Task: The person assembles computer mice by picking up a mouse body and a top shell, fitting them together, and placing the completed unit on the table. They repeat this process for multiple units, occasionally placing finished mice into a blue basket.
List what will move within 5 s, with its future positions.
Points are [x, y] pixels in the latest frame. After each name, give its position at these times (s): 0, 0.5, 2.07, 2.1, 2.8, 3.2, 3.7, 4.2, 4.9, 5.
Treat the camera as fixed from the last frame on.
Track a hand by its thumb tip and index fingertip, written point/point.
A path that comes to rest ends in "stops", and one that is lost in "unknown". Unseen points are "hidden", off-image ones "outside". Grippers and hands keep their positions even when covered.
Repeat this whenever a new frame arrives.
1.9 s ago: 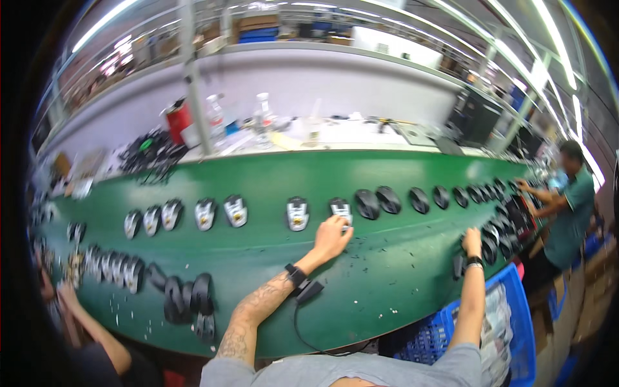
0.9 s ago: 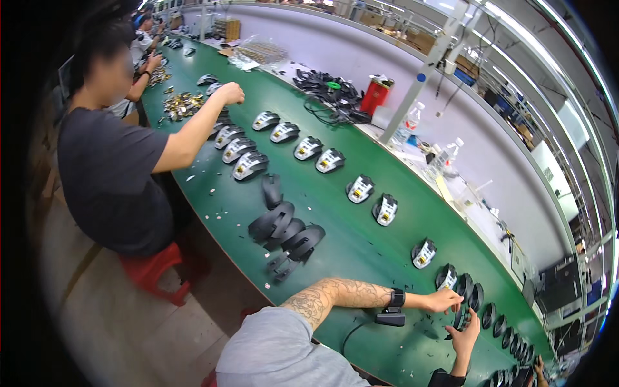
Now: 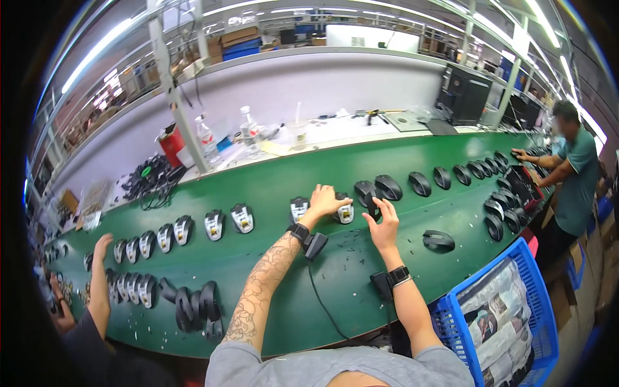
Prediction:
mouse body: [343, 209] [336, 207] [331, 223] [331, 223] [342, 213] [342, 207] [360, 198] stops
black mouse top shell: [372, 205] [372, 203] [332, 218] [332, 218] [344, 210] [342, 206] [360, 198] stops
mouse body: [300, 210] [300, 210] [300, 210] [300, 210] [300, 210] [300, 210] [300, 210] [300, 210] [325, 211] [329, 212]
black mouse top shell: [438, 241] [438, 241] [438, 241] [438, 241] [438, 241] [425, 234] [391, 212] [372, 218] [375, 213] [378, 212]
left hand: [351, 203]/[334, 191] [347, 211]/[333, 193] [337, 221]/[322, 205] [337, 220]/[323, 205] [333, 201]/[337, 203] [351, 197]/[343, 192] [388, 206]/[384, 203] [367, 198]/[370, 204] [347, 202]/[318, 189] [346, 202]/[317, 187]
right hand: [367, 215]/[377, 198] [369, 213]/[379, 197] [355, 221]/[347, 224] [355, 221]/[347, 224] [420, 222]/[424, 206] [435, 234]/[435, 223] [401, 212]/[403, 202] [380, 227]/[379, 200] [380, 216]/[381, 201] [380, 216]/[380, 202]

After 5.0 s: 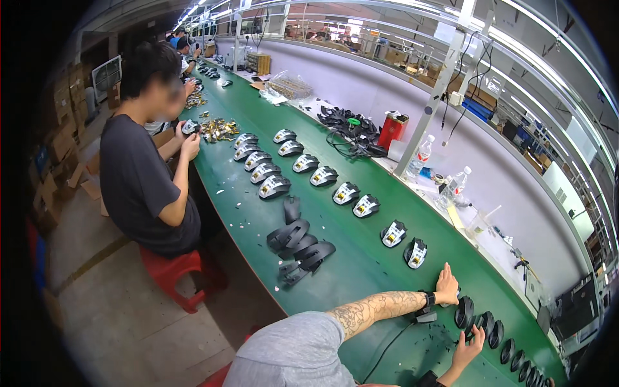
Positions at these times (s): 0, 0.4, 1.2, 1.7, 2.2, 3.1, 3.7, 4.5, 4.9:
mouse body: [447, 297] [454, 292] [445, 309] [446, 312] [444, 301] [443, 303] [456, 314] [476, 331] [476, 331]
black mouse top shell: [473, 331] [464, 318] [446, 310] [446, 311] [443, 299] [443, 302] [456, 313] [476, 331] [476, 331]
left hand: [454, 302]/[450, 272] [461, 286]/[456, 284] [444, 291]/[447, 294] [447, 313]/[448, 297] [445, 301]/[447, 289] [444, 288]/[443, 295] [468, 312]/[477, 304] outside outside
right hand: [464, 334]/[475, 326] [455, 329]/[477, 315] [438, 315]/[456, 311] [435, 318]/[454, 312] [450, 317]/[442, 312] [456, 323]/[448, 318] [498, 359]/[499, 354] unknown

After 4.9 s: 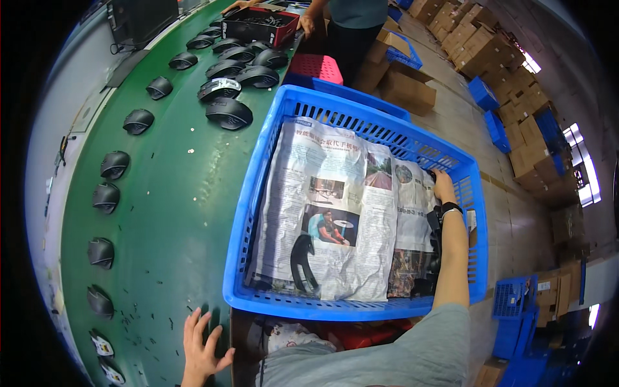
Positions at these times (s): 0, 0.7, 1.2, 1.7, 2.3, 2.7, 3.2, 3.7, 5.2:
bunch of black mouse shells: [434, 208] [443, 221] [440, 213] [440, 220] [440, 229] [439, 227] [442, 233] [438, 248] [437, 251]
left hand: [233, 349]/[217, 330] [231, 347]/[215, 328] [230, 345]/[214, 328] [227, 344]/[214, 329] [227, 343]/[214, 327] [229, 342]/[216, 327] [228, 342]/[215, 328] [228, 342]/[216, 328] [223, 342]/[214, 329]
right hand: [435, 181]/[433, 169] [446, 207]/[450, 189] [441, 221]/[440, 183] [436, 223]/[445, 188] [443, 241]/[447, 212] [444, 243]/[446, 215] [450, 248]/[452, 226] [439, 262]/[440, 238] [440, 266]/[444, 236]

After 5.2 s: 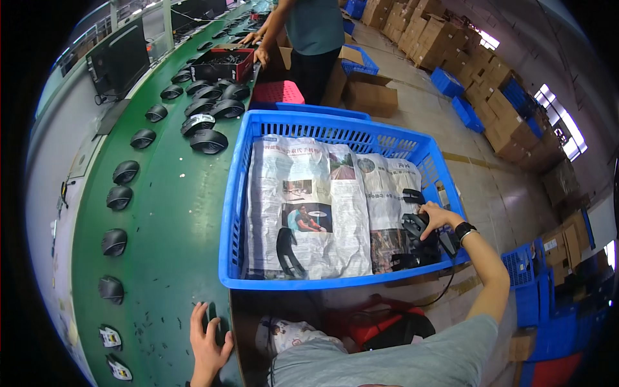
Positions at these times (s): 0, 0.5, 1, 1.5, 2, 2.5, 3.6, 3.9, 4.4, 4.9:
bunch of black mouse shells: [419, 230] [415, 240] [416, 245] [417, 246] [417, 247] [422, 234] [170, 262] [187, 289] [186, 276] [186, 276]
left hand: [227, 337]/[218, 324] [224, 338]/[216, 327] [224, 338]/[215, 326] [223, 337]/[215, 326] [224, 336]/[216, 326] [228, 336]/[218, 324] [194, 321]/[155, 306] [195, 317]/[153, 306] [195, 319]/[162, 302] [189, 322]/[161, 306]
right hand: [424, 242]/[422, 214] [426, 255]/[414, 229] [431, 259]/[417, 234] [436, 262]/[416, 235] [436, 262]/[420, 239] [438, 255]/[424, 225] [201, 244]/[160, 244] [205, 267]/[163, 281] [319, 223]/[306, 187] [393, 217]/[409, 212]

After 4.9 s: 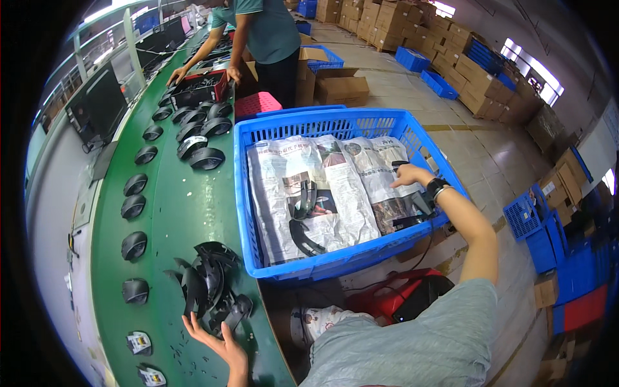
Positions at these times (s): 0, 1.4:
right hand: [386, 187]/[399, 180] [362, 184]/[368, 182]

